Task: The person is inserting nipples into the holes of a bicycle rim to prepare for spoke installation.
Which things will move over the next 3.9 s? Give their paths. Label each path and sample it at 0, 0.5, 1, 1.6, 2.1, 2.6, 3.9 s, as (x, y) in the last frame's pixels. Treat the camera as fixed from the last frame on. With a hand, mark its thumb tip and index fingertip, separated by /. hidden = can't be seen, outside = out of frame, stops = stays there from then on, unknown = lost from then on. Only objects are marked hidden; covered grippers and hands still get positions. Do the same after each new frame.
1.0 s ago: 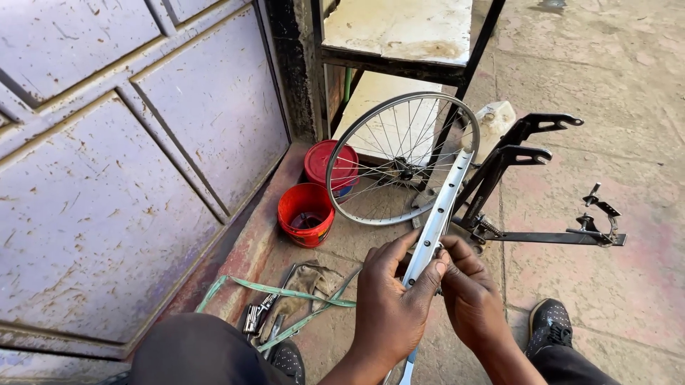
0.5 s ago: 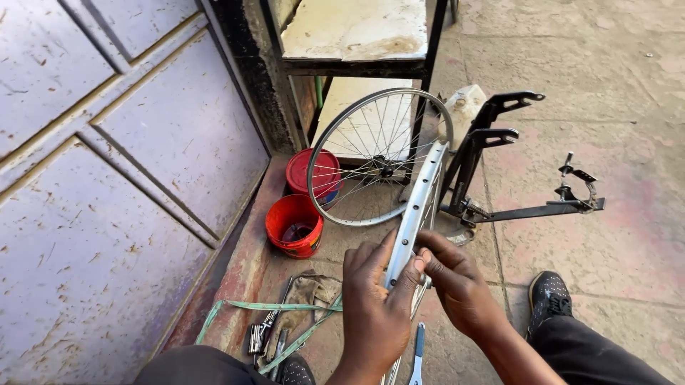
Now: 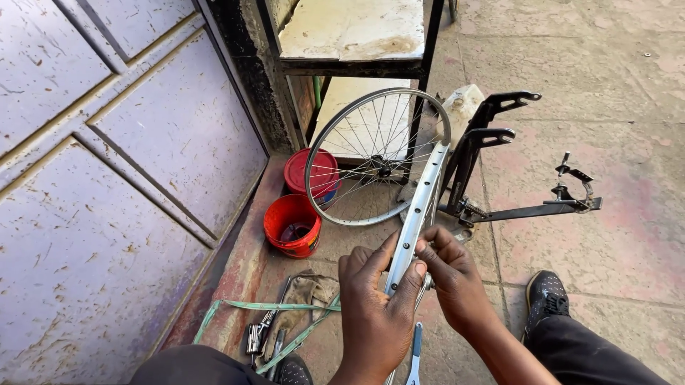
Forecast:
left hand: (419, 269)/(406, 235) (410, 263)/(395, 231) (406, 263)/(393, 230) (403, 260)/(390, 229) (402, 261)/(389, 227) (404, 261)/(393, 229) (400, 263)/(387, 226)
right hand: (418, 246)/(415, 253) (408, 259)/(392, 259) (425, 248)/(408, 262) (422, 248)/(406, 263) (419, 248)/(406, 256) (420, 247)/(408, 255) (426, 246)/(397, 251)

